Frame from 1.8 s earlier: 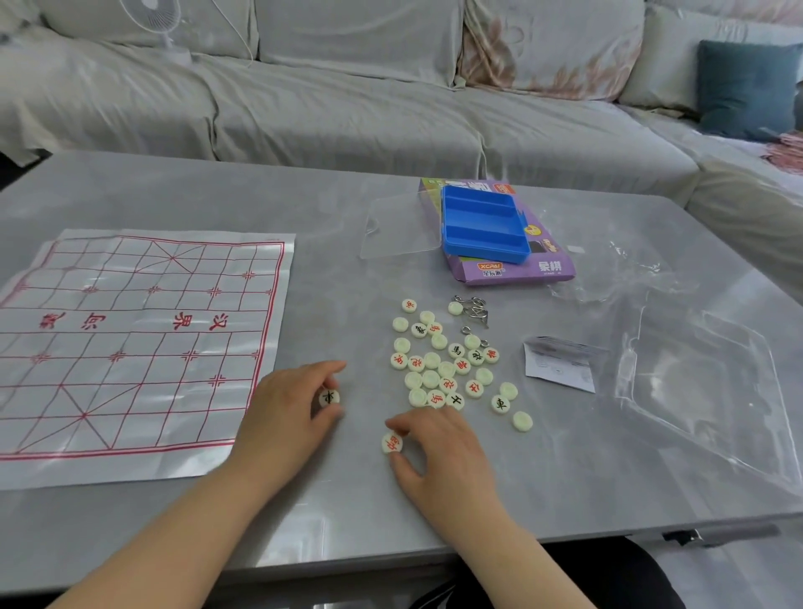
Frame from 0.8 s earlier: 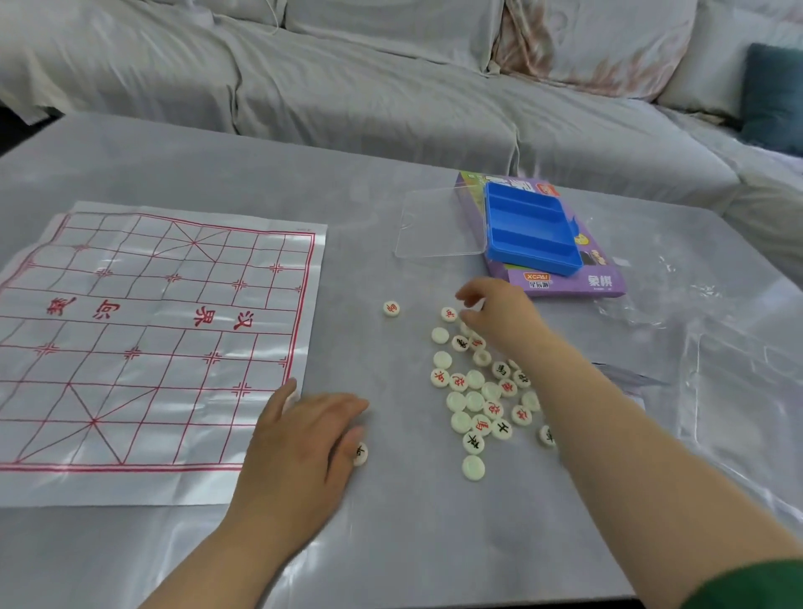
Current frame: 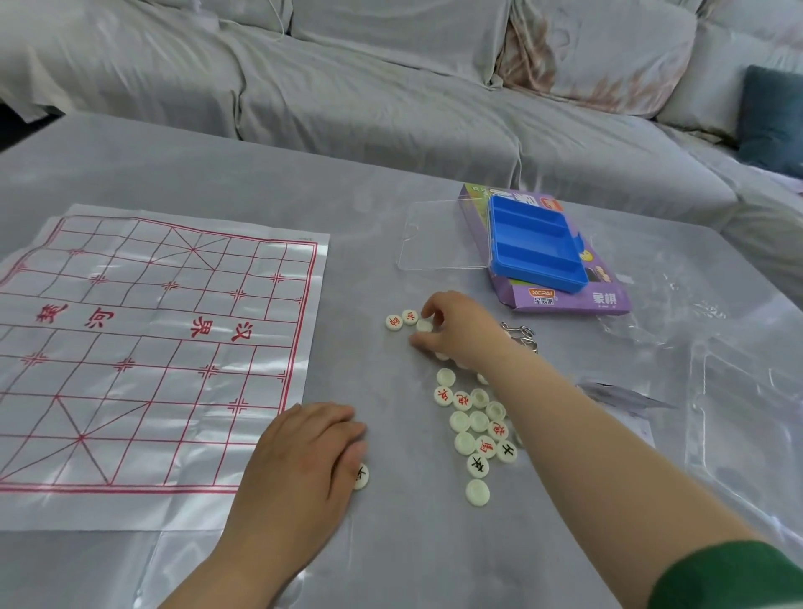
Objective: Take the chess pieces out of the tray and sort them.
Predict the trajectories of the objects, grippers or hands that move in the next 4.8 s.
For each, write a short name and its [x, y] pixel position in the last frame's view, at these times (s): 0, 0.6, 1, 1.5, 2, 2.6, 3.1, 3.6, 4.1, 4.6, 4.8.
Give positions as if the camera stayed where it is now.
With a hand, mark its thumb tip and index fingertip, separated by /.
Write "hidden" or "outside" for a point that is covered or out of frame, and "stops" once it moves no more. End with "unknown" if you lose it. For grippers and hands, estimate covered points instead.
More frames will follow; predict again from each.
black-character chess piece: hidden [443, 350] [443, 350] [444, 351] [365, 365] [356, 400] [354, 482] hidden hidden hidden [353, 487]
black-character chess piece: hidden [464, 359] [464, 359] [463, 360] [433, 365] [400, 453] [399, 465] stops
black-character chess piece: hidden hidden hidden hidden hidden [419, 486] [423, 485] [428, 484] [421, 510] stops
black-character chess piece: hidden hidden hidden hidden hidden hidden hidden hidden [490, 508] [497, 493] [503, 492]
left hand: [361, 422]/[362, 430] [358, 418]/[363, 429] [412, 391]/[413, 389] [454, 344]/[455, 330] [366, 339]/[372, 338] [362, 379]/[367, 377] [384, 522]/[375, 473] [380, 538]/[372, 500] [422, 484]/[422, 432] [460, 393]/[463, 368] [445, 399]/[422, 404]
right hand: [411, 332]/[422, 314] [450, 304]/[440, 299] [470, 354]/[459, 341] [461, 354]/[456, 340] [430, 356]/[426, 343] [396, 445]/[387, 425] [414, 470]/[402, 452] [429, 463]/[417, 438] [476, 473]/[475, 436] [486, 484]/[487, 491] [494, 460]/[489, 490]

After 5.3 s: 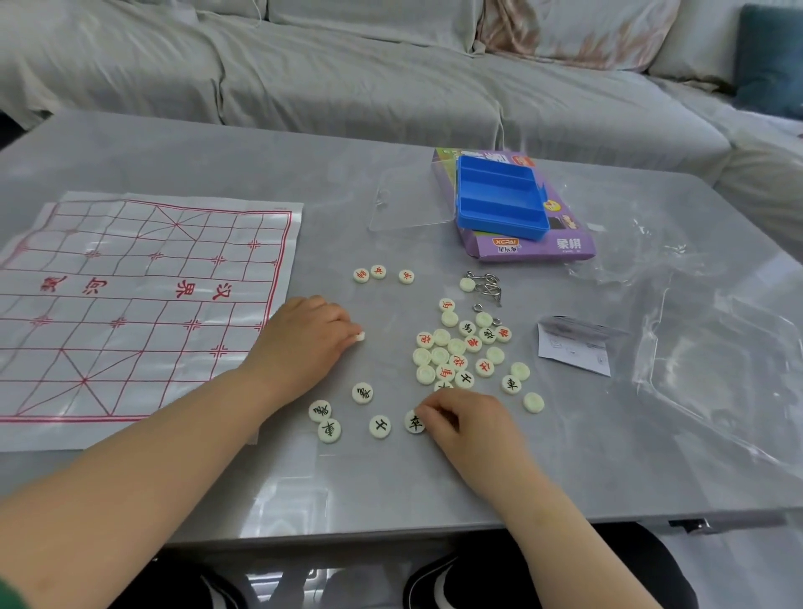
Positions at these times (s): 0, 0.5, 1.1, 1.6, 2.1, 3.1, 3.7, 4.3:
red-character chess piece: [359, 335] [345, 293] [339, 268] stops
red-character chess piece: [424, 339] [424, 339] [425, 338] [416, 343] [402, 336] [322, 276] stops
red-character chess piece: hidden hidden hidden hidden [424, 313] [381, 291] stops
red-character chess piece: hidden hidden hidden hidden hidden hidden [439, 373] [401, 294]
black-character chess piece: [414, 422] [404, 437] stops
black-character chess piece: hidden [442, 389] [406, 409] stops
left hand: [355, 340]/[347, 357] [346, 280]/[349, 275] [439, 334]/[440, 313] [424, 344]/[419, 336] [407, 334]/[401, 326] [318, 344]/[289, 299] [433, 374]/[422, 347] [398, 347]/[405, 336]
right hand: [418, 392]/[411, 397] [437, 385]/[436, 366] [414, 401]/[409, 393] [423, 389]/[424, 395] [431, 296]/[425, 309] [417, 359]/[391, 341] [447, 362]/[439, 351] [442, 390]/[428, 396]

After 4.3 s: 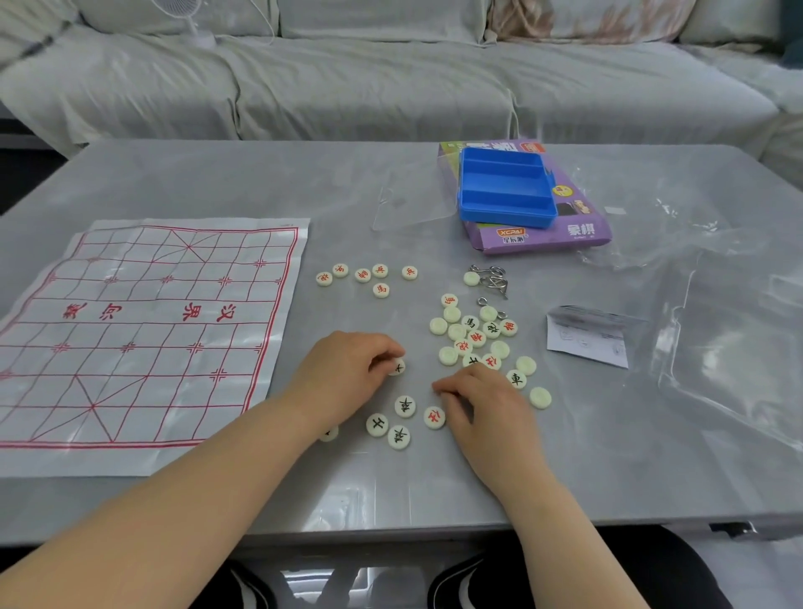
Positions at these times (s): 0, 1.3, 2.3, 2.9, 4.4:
red-character chess piece: hidden [447, 299] [424, 293] [344, 293] hidden
red-character chess piece: hidden [490, 363] [490, 351] [402, 283] [404, 284]
black-character chess piece: [397, 367] hidden [340, 376] stops
left hand: [395, 344]/[404, 334] [400, 321]/[410, 313] [429, 288]/[419, 282] [344, 291]/[340, 275] [413, 324]/[419, 324]
right hand: [438, 386]/[428, 394] [494, 345]/[487, 334] [479, 351]/[481, 344] [399, 286]/[403, 268] [475, 336]/[471, 325]

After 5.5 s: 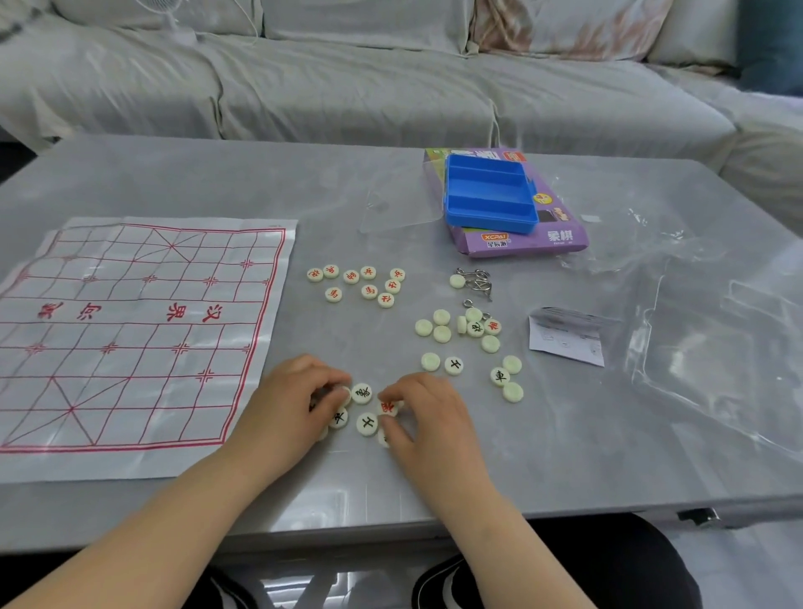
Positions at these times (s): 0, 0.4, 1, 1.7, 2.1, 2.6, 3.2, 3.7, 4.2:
red-character chess piece: [388, 406] [421, 416] [421, 416] [421, 416] [421, 416] [421, 416] [423, 410] [387, 304] [386, 299]
red-character chess piece: hidden hidden hidden hidden [342, 394] [342, 394] [339, 392] [341, 300] [357, 284]
black-character chess piece: hidden hidden hidden [362, 368] [342, 364] stops
black-character chess piece: [453, 365] [453, 365] [453, 365] [453, 364] [442, 362] [394, 376] [393, 368] stops
left hand: [346, 377]/[354, 364] [401, 356]/[399, 340] [464, 325]/[468, 312] [375, 369]/[381, 360] [351, 366]/[368, 350] [350, 397]/[350, 388] [365, 373]/[355, 367] [353, 285]/[346, 282] [379, 307]/[374, 294]
right hand: [384, 412]/[377, 400] [422, 386]/[425, 369] [477, 338]/[472, 328] [442, 376]/[438, 361] [435, 377]/[425, 351] [383, 391]/[373, 362] [421, 434]/[412, 401] [386, 298]/[380, 285] [448, 318]/[439, 297]

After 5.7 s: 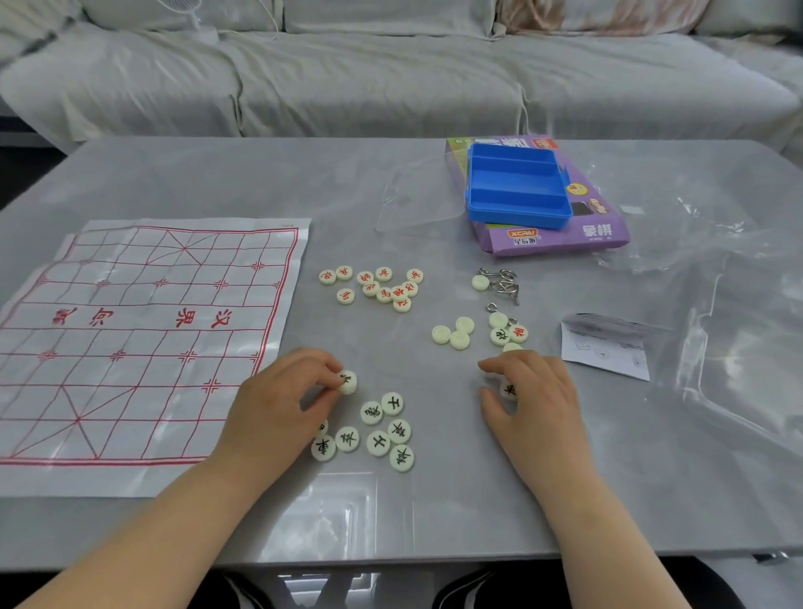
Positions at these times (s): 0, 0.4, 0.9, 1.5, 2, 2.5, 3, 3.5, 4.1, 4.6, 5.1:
red-character chess piece: [459, 340] [459, 339] [451, 356] [440, 378] [431, 374] [431, 368] [417, 325] [413, 307] stops
red-character chess piece: [440, 334] [440, 334] [440, 334] [427, 344] [380, 327] [390, 353] [370, 315] [371, 306] stops
black-character chess piece: [346, 382] [394, 372] stops
black-character chess piece: hidden hidden hidden [464, 322] [464, 322] [464, 322] [464, 322] [464, 322] [456, 339] [450, 408] [450, 408]
left hand: [344, 388]/[349, 375] [392, 371]/[384, 384] [412, 325]/[422, 304] [438, 340]/[439, 322] [378, 315]/[386, 302] [396, 346]/[398, 330] [375, 307]/[373, 306] [365, 325]/[364, 329] [367, 385]/[363, 395] [442, 323]/[443, 314] [477, 279]/[495, 256]
right hand: [484, 393]/[479, 376] [459, 353]/[454, 337] [462, 336]/[470, 361] [441, 354]/[440, 354] [420, 365]/[423, 353] [428, 372]/[425, 374] [413, 311]/[413, 300] [459, 312]/[462, 299] [457, 325]/[464, 349] [503, 373]/[509, 381] [542, 376]/[534, 365]

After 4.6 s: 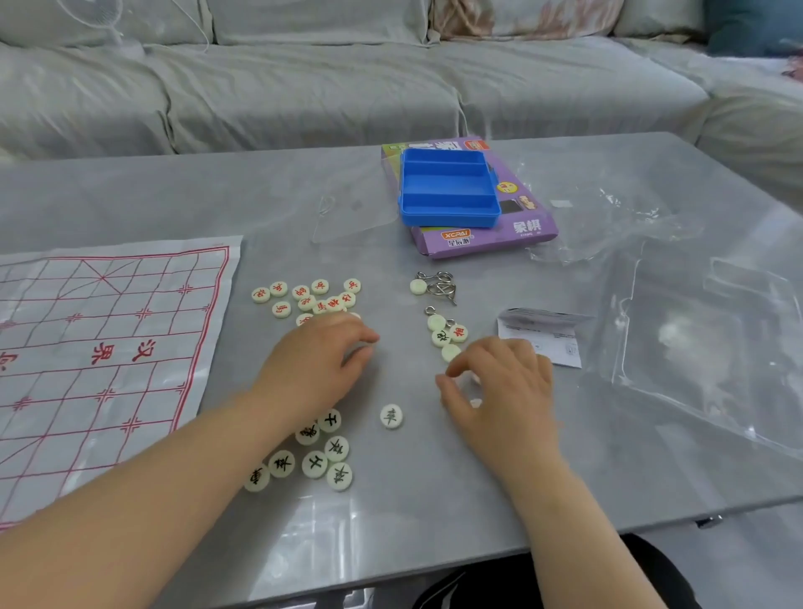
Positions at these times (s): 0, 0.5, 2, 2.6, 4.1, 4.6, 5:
red-character chess piece: hidden [486, 372] [354, 350] [323, 328] stops
red-character chess piece: hidden [477, 411] hidden [474, 411] [338, 341] stops
black-character chess piece: [391, 416] [391, 416] [391, 416] [391, 416] [277, 429] stops
black-character chess piece: [418, 286] [420, 287] [279, 410] hidden hidden [282, 408] [282, 408]
left hand: [376, 332]/[379, 322] [415, 283]/[432, 259] [273, 409]/[279, 407] [315, 420]/[320, 431] [285, 428]/[294, 392] [453, 392]/[444, 344] [455, 380]/[446, 360]
right hand: [437, 376]/[446, 384] [479, 375]/[474, 364] [364, 331]/[351, 327] [469, 381]/[464, 364] [335, 331]/[333, 311] [448, 348]/[458, 334] [440, 356]/[454, 342]

